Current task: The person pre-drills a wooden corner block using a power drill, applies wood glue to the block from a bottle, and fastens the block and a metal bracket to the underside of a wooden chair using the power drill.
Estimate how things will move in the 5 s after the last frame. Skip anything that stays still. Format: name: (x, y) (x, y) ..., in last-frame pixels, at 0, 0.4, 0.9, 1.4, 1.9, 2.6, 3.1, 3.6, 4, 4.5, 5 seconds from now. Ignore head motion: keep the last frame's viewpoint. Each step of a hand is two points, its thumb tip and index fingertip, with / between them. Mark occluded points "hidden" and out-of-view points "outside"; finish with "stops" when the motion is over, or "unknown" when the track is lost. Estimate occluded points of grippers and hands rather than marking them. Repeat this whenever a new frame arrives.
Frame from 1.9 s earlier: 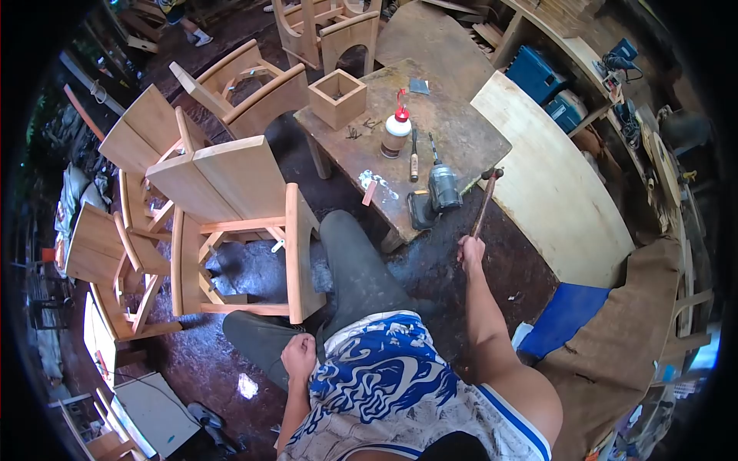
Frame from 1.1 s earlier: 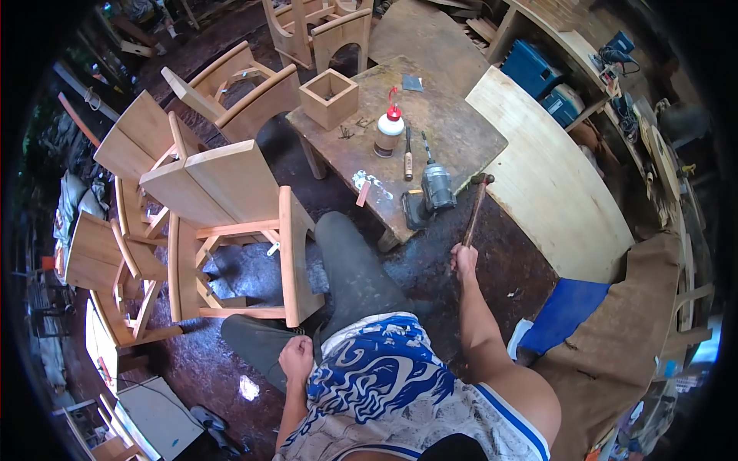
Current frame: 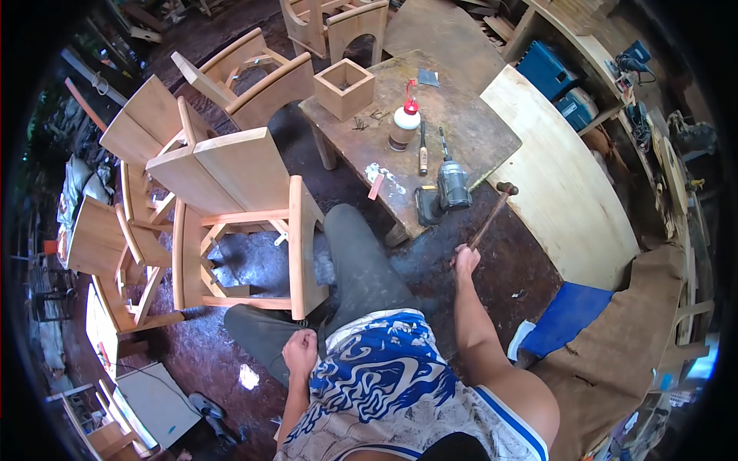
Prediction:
wooden-handled hammer: (490, 218) (477, 222) (472, 216) (475, 219) (473, 221) (464, 180) (455, 176) stops
left hand: (313, 334)/(312, 335) (314, 333)/(312, 334) (313, 334)/(312, 334) (313, 334)/(312, 335) (312, 334)/(312, 334) (312, 333)/(310, 334) (311, 335)/(311, 335) (311, 335)/(312, 336) (308, 333)/(308, 333) (277, 339)/(257, 332) (232, 314)/(220, 319)
right hand: (461, 247)/(459, 248) (454, 259)/(451, 260) (455, 250)/(452, 250) (452, 253)/(453, 252) (454, 254)/(454, 254) (463, 219)/(463, 217) (463, 217)/(470, 200) (433, 286)/(433, 286) (375, 219)/(379, 218) (339, 261)/(331, 228) (336, 265)/(331, 227)

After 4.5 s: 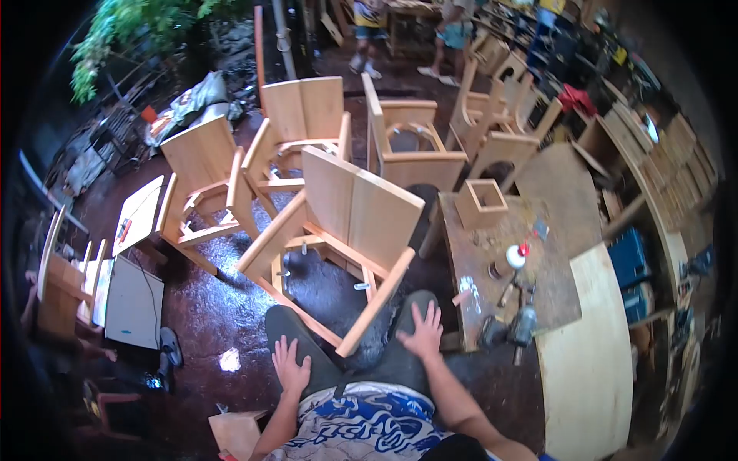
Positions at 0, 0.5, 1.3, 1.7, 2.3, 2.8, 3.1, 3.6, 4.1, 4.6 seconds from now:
left hand: (308, 357)/(296, 340) (283, 311)/(266, 306) (302, 338)/(294, 321) (287, 307)/(281, 303) stops
right hand: (403, 335)/(415, 306) (398, 335)/(414, 306) (390, 337)/(390, 325) (396, 327)/(406, 300) (400, 295)/(408, 288) (301, 335)/(301, 338) (190, 438)/(222, 452) outside (353, 339)/(350, 339) (394, 313)/(409, 290)

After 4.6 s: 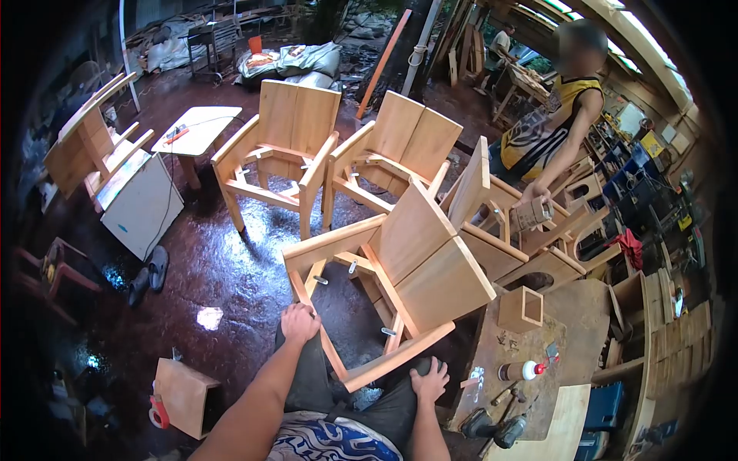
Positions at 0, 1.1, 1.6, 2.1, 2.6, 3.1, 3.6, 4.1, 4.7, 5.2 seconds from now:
right hand: (412, 373)/(435, 358) (425, 366)/(425, 364) (414, 355)/(420, 352) stops

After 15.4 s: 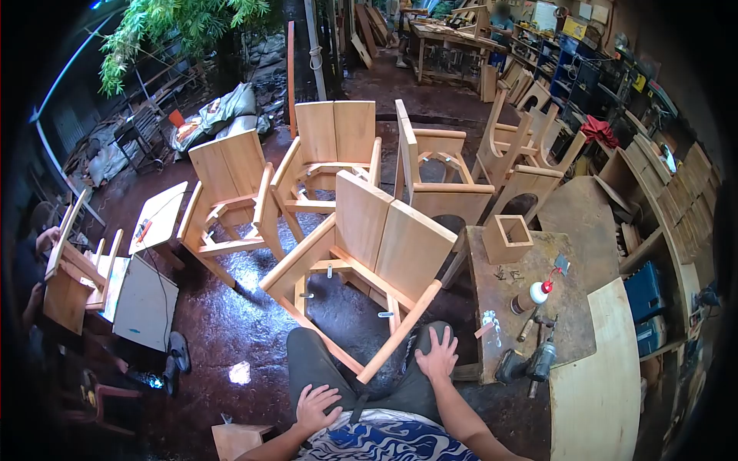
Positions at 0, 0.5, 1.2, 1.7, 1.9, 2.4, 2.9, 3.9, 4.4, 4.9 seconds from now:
left hand: (341, 410)/(339, 399) (341, 408)/(339, 398) (340, 409)/(337, 399) (340, 409)/(338, 399) (340, 408)/(338, 399) (340, 409)/(339, 399) (340, 410)/(339, 399) (334, 407)/(339, 399) (351, 400)/(352, 388) (361, 390)/(360, 386)
right hand: (417, 354)/(433, 330) (418, 354)/(432, 329) (417, 354)/(431, 329) (417, 354)/(432, 329) (417, 354)/(432, 329) (418, 353)/(432, 329) (418, 354)/(433, 329) (418, 354)/(433, 330) (420, 352)/(437, 328) (492, 331)/(499, 310)

